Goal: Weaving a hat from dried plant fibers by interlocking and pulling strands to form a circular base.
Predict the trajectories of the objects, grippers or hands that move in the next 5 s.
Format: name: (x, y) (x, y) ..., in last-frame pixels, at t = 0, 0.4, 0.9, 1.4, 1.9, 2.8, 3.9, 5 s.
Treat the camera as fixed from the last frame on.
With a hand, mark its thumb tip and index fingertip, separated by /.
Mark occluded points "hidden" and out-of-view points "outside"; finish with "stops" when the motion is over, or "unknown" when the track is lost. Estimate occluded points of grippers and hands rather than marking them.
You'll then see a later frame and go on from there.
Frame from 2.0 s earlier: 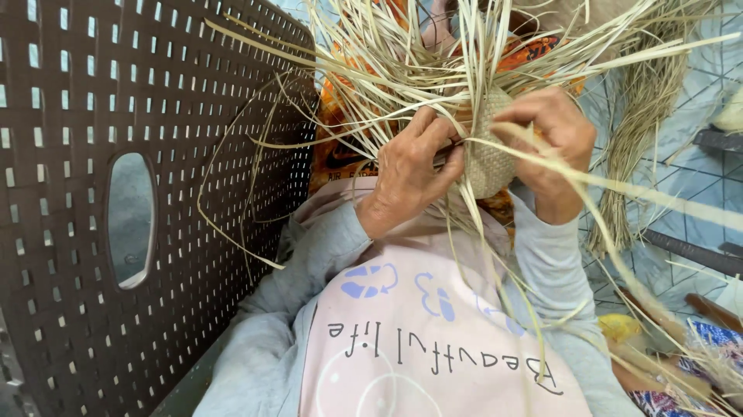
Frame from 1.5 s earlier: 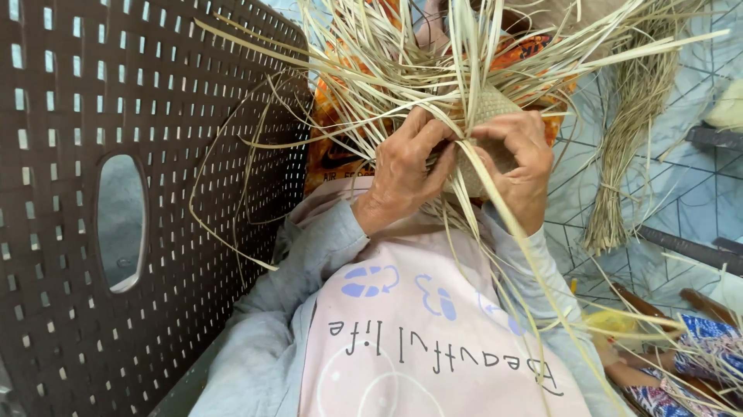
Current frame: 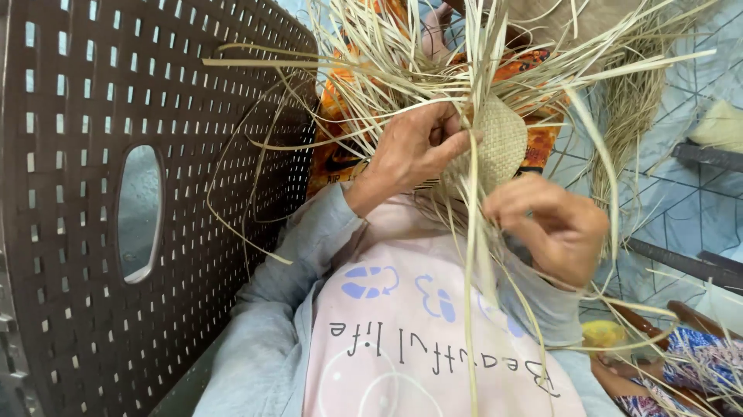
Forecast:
left hand: (469, 142)/(455, 137) (448, 145)/(447, 137) (448, 145)/(453, 136) (453, 141)/(452, 130) (452, 146)/(455, 138) (458, 142)/(461, 140) (454, 144)/(449, 140) (455, 211)/(475, 185)
right hand: (503, 224)/(510, 224) (473, 145)/(480, 111) (453, 152)/(451, 138) (461, 139)/(457, 142) (457, 150)/(458, 150) (472, 130)/(473, 122) (491, 151)/(523, 119) (444, 170)/(452, 144)

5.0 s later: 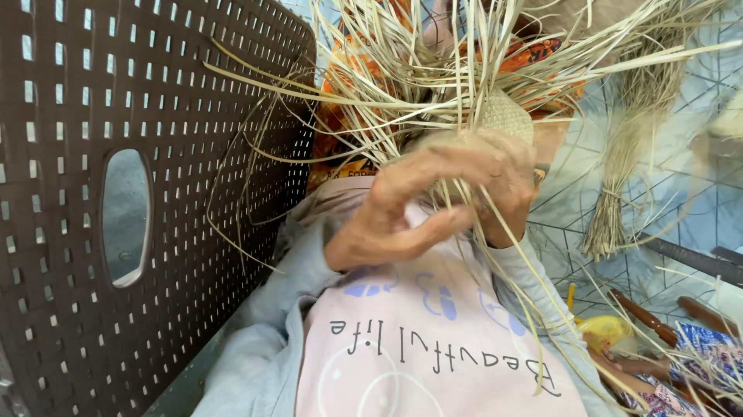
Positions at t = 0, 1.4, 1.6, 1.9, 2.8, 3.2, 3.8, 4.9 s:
partly woven straw hat with loose strands: (470, 125) (478, 137) stops
left hand: (464, 213)/(486, 186) (470, 143)/(472, 141) (468, 142)/(473, 141) (473, 146)/(470, 139) (478, 142)/(471, 141) (473, 145)/(474, 136) (484, 135)/(472, 125) (457, 134)/(465, 132)
right hand: (453, 169)/(462, 143) (476, 140)/(478, 142) (472, 153)/(469, 155) (480, 126)/(482, 131) (482, 147)/(487, 141) (487, 155)/(485, 132) (456, 181)/(478, 163) (469, 146)/(477, 126)

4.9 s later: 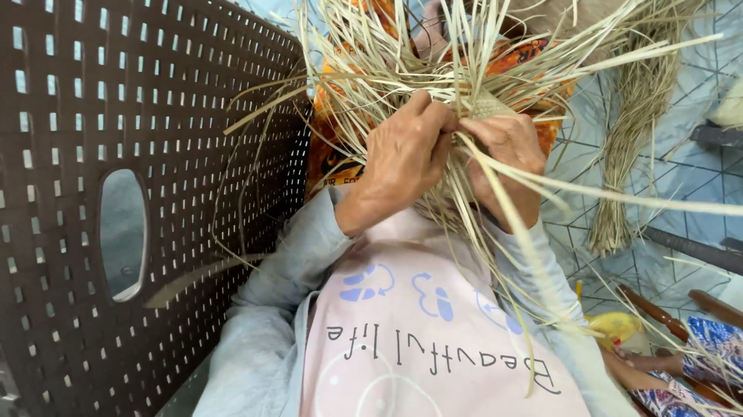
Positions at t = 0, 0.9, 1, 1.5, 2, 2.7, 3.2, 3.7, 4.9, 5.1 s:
left hand: (439, 133)/(447, 130) (449, 134)/(458, 132) (448, 133)/(459, 133) (452, 130)/(457, 125) (461, 128)/(456, 127) (458, 132)/(456, 122) (453, 125)/(447, 121) (460, 130)/(447, 122) (454, 132)/(458, 115) (454, 131)/(458, 121)
right hand: (452, 144)/(458, 123) (462, 136)/(465, 133) (461, 137)/(468, 129) (472, 122)/(467, 124) (475, 140)/(473, 145) (498, 142)/(499, 123) (491, 245)/(492, 224) (486, 155)/(498, 132) (461, 113)/(474, 111) (457, 115)/(472, 102)

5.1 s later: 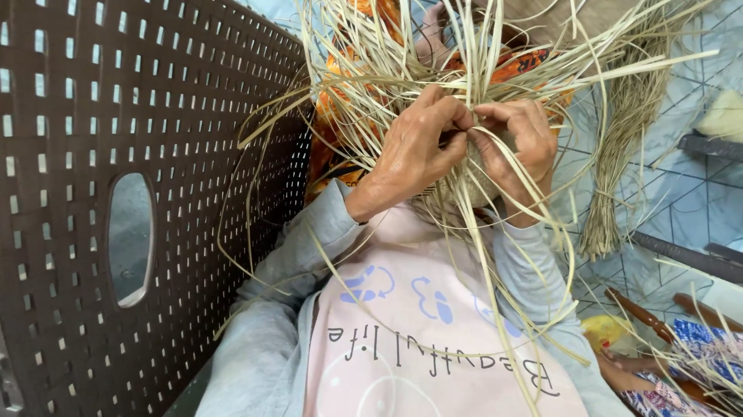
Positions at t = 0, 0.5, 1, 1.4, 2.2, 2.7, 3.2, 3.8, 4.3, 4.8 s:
partly woven straw hat with loose strands: (470, 132) (473, 134) (476, 133) (476, 133) (481, 132) (482, 136) (486, 133) (480, 141) stops
left hand: (460, 136)/(465, 126) (461, 135)/(467, 130) (468, 137)/(468, 119) (464, 132)/(474, 126) (471, 129)/(480, 115) (470, 127)/(465, 119) (477, 134)/(465, 109) (474, 138)/(470, 131) (487, 131)/(455, 117) (461, 136)/(465, 129)
right hand: (463, 121)/(478, 108) (467, 130)/(479, 123) (474, 114)/(481, 119) (479, 127)/(488, 119) (482, 119)/(485, 111) (485, 149)/(487, 140) (721, 255)/outside (461, 162)/(486, 162) (541, 217)/(532, 167) (468, 140)/(478, 114)

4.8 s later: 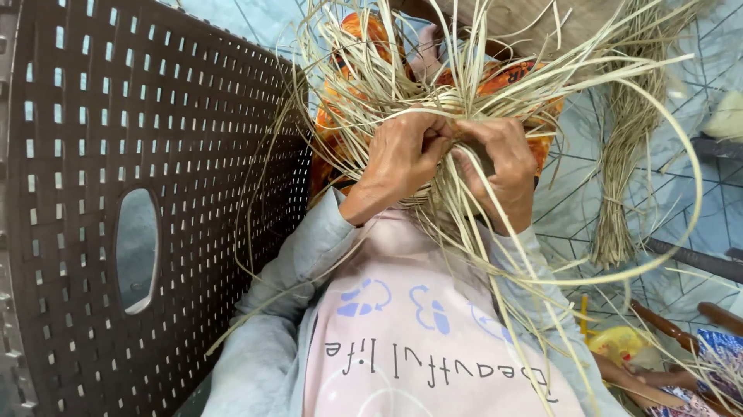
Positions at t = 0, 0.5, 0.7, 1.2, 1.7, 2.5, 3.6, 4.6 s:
left hand: (445, 143)/(449, 136) (448, 138)/(456, 132) (451, 143)/(455, 132) (450, 137)/(454, 130) (452, 137)/(455, 134) (456, 136)/(453, 136) (446, 131)/(451, 129) (456, 131)/(454, 121)
right hand: (449, 147)/(456, 122) (458, 140)/(457, 141) (453, 122)/(462, 125) (464, 138)/(465, 141) (463, 135)/(470, 135) (452, 157)/(471, 146) (454, 135)/(455, 126) (462, 113)/(466, 116)

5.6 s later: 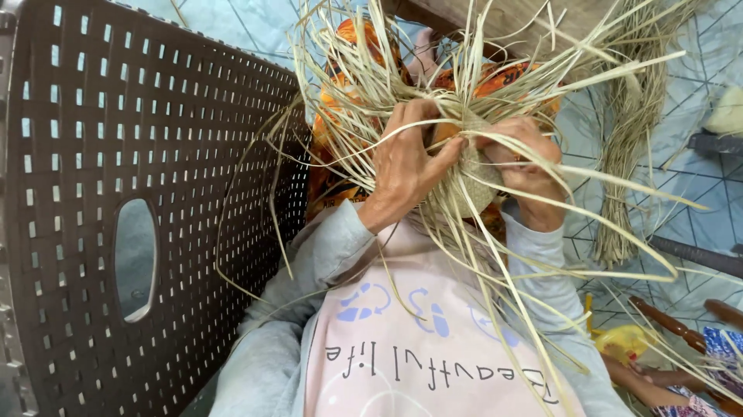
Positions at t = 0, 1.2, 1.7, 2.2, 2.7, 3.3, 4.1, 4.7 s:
left hand: (458, 137)/(439, 113) (454, 127)/(447, 125) (438, 125)/(446, 122) (448, 129)/(447, 122) (451, 132)/(451, 124) (452, 128)/(450, 121) (454, 128)/(454, 122) (457, 130)/(458, 127)
right hand: (475, 150)/(472, 138) (479, 145)/(480, 128) (458, 140)/(454, 131) (460, 140)/(456, 129) (456, 121)/(459, 120) (461, 111)/(467, 110) (465, 127)/(472, 124) (467, 140)/(476, 127)

